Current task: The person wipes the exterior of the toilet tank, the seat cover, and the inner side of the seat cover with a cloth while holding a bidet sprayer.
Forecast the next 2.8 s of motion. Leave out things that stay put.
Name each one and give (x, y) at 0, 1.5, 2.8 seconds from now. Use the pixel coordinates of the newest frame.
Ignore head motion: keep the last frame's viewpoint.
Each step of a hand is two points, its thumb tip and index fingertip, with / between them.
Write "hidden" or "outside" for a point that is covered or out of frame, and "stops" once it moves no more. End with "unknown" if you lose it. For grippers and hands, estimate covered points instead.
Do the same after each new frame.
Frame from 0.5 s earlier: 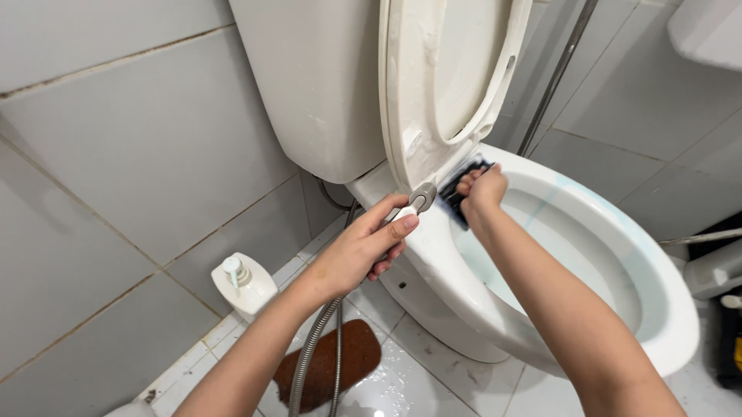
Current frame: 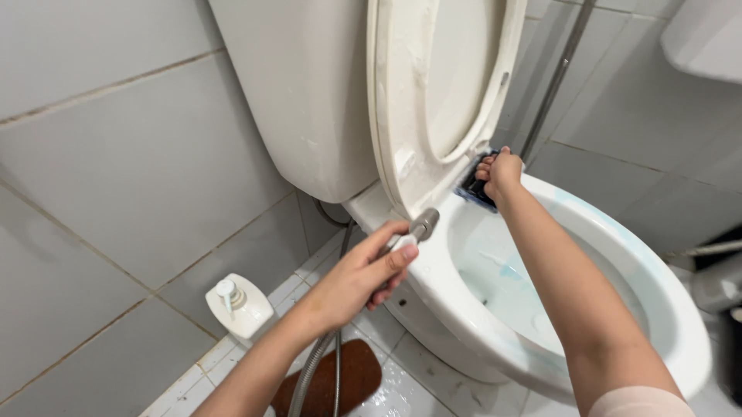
bidet sprayer with metal hose: (413, 236) (434, 231) (598, 238)
dark scrub sponge with handle: (479, 184) (596, 210) (592, 213)
left hand: (414, 246)/(420, 232) (438, 241)/(441, 234) (606, 252)/(601, 242)
right hand: (510, 146)/(498, 158) (622, 175)/(604, 185) (601, 177)/(592, 189)

